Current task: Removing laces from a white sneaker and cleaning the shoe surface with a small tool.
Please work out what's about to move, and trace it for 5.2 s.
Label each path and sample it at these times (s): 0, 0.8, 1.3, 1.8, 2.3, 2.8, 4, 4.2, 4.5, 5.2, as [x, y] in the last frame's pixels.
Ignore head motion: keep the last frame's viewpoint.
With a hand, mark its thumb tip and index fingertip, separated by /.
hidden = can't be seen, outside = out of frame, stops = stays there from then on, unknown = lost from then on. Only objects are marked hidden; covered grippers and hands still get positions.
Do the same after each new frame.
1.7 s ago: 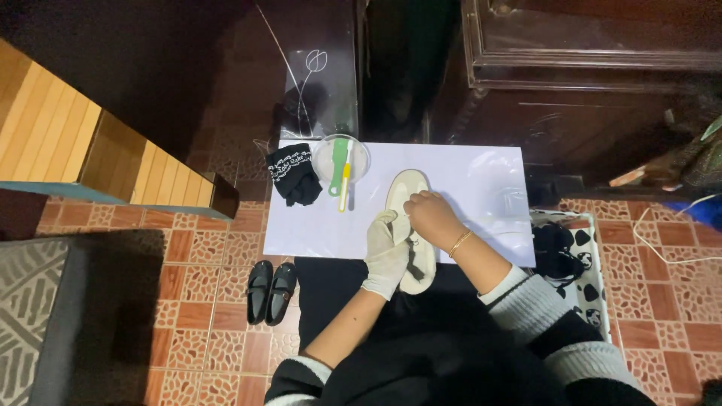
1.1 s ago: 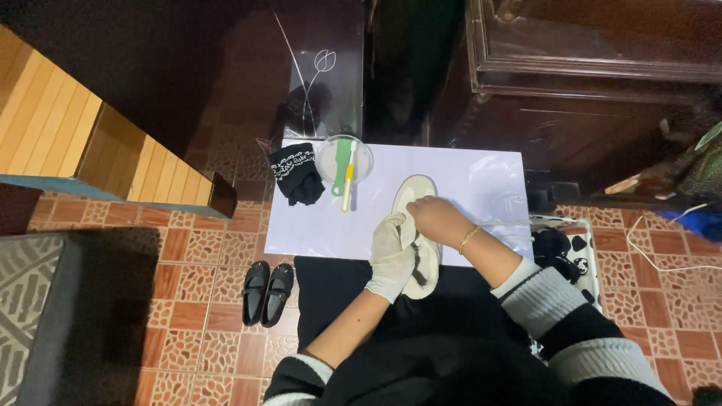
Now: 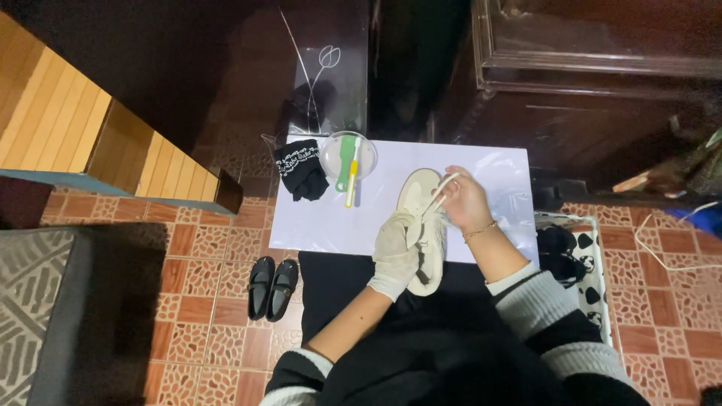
white shoelace: [437, 196] [474, 190] [483, 200] [419, 222] [427, 216] [423, 217] [426, 213] [436, 197] [438, 204] [458, 189]
left hand: [408, 243]/[407, 223] [411, 246]/[413, 228] [411, 239]/[411, 223] [414, 233]/[411, 221] [416, 232]/[413, 221] [413, 229]/[408, 221] [417, 237]/[414, 222] stops
right hand: [448, 174]/[449, 170] [528, 148]/[506, 155] [519, 162]/[528, 158] [421, 223]/[416, 220] [433, 215]/[430, 207] [428, 217]/[423, 211] [428, 213]/[430, 208] [444, 183]/[451, 182] [437, 199]/[442, 196] [475, 167]/[481, 158]

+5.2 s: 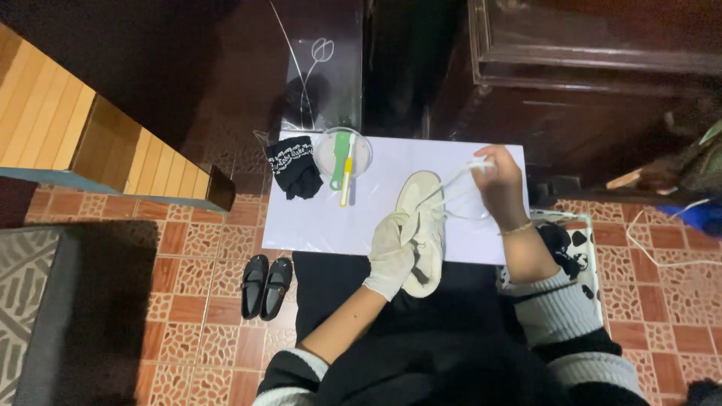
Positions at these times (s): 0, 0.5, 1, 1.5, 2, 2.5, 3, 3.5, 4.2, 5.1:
white shoelace: [455, 186] [480, 189] [452, 209] [433, 205] [447, 176] [459, 187] [491, 179] [421, 214] [459, 202] [410, 208]
left hand: [413, 237]/[408, 218] [416, 240]/[409, 219] [419, 241]/[412, 219] [526, 283]/[512, 259] [510, 359]/[480, 341] [447, 243]/[437, 236] [415, 219]/[407, 204] [409, 230]/[404, 212] stops
right hand: [472, 164]/[478, 155] [525, 146]/[527, 146] [462, 188]/[470, 184] [419, 169]/[422, 164] [475, 129]/[478, 135] [459, 155]/[466, 160] [533, 137]/[543, 147] [422, 217]/[421, 211] [489, 188]/[492, 188] [421, 220]/[419, 215]

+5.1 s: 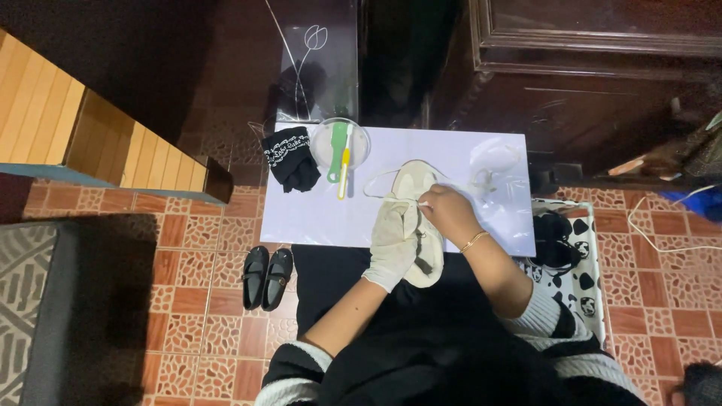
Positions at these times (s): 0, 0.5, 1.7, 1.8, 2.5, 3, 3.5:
white shoelace: [412, 197] [407, 196] [464, 188] [481, 183] [504, 185] [517, 189] [424, 196]
left hand: [410, 221]/[410, 204] [412, 222]/[413, 206] [407, 228]/[411, 212] [407, 228]/[411, 212] [404, 230]/[408, 209] [399, 232]/[409, 216] [409, 233]/[412, 216]
right hand: [423, 209]/[421, 204] [429, 200]/[427, 202] [470, 165]/[489, 150] [500, 147]/[509, 142] [553, 146]/[569, 143] [597, 151]/[615, 149] [433, 189]/[430, 188]

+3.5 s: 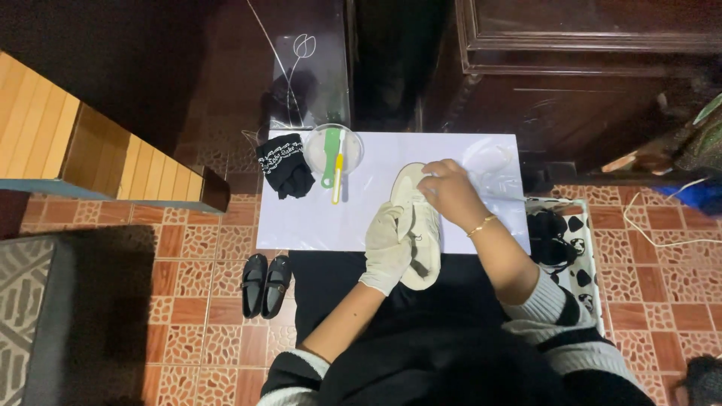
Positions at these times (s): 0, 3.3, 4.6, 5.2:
white sneaker: [417, 226] [420, 231] [408, 205] [414, 214]
white shoelace: [417, 198] hidden [383, 154] [383, 154]
left hand: [404, 236]/[406, 218] [409, 237]/[409, 216] [400, 244]/[373, 191] [390, 213]/[372, 189]

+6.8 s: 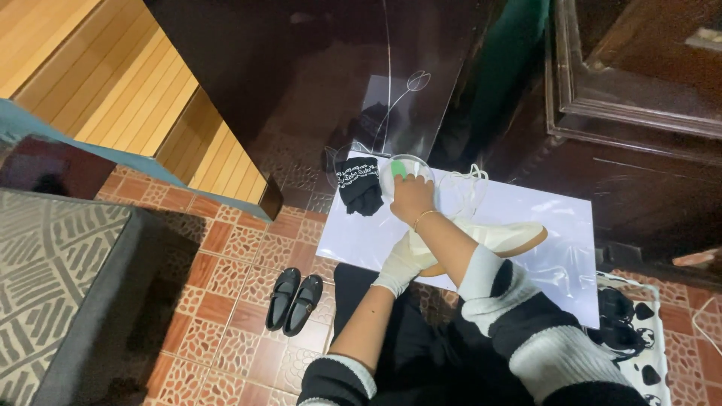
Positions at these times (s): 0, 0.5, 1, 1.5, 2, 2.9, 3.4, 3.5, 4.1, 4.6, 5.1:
green brush: [400, 174] [403, 176] [427, 174] [486, 263] [495, 254] [455, 265] [455, 264] [484, 247] [457, 265] [478, 256] [499, 249]
right hand: [394, 202]/[398, 184] [399, 187]/[406, 178] [434, 190]/[431, 171] [489, 281]/[487, 266] [492, 272]/[489, 255] [458, 286]/[457, 272] [460, 287]/[460, 274] [481, 273]/[478, 252] [464, 286]/[463, 273] [481, 285]/[477, 267] [497, 274]/[495, 254]

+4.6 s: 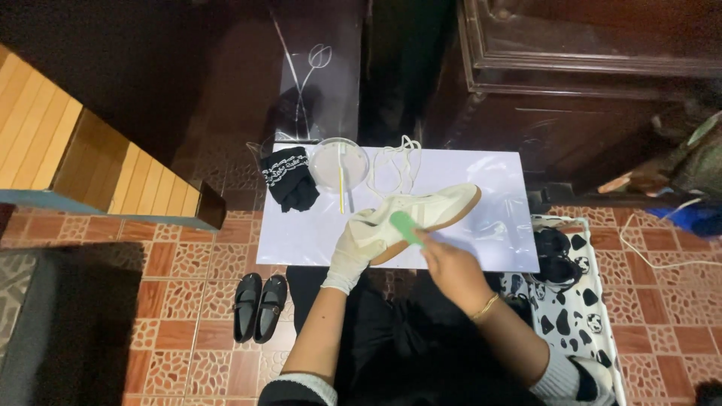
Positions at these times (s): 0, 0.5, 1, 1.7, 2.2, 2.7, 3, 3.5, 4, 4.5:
green brush: [411, 231] [429, 220] [422, 232] [429, 223] [401, 249] [409, 239] [391, 248] [382, 247] [382, 226] [369, 234]
left hand: [393, 236]/[372, 206] [390, 235]/[371, 208] [388, 231]/[369, 207] [383, 223]/[361, 205] [379, 219]/[361, 204] [379, 219]/[361, 206] [378, 220]/[359, 204] [374, 234]/[364, 205] [388, 249]/[365, 204] [388, 247]/[363, 204]
right hand: [422, 256]/[417, 239] [436, 241]/[432, 223] [437, 255]/[430, 231] [437, 248]/[433, 225] [415, 268]/[409, 250] [419, 260]/[413, 240] [407, 264]/[399, 245] [399, 264]/[395, 250] [395, 247]/[389, 228] [383, 251]/[377, 234]

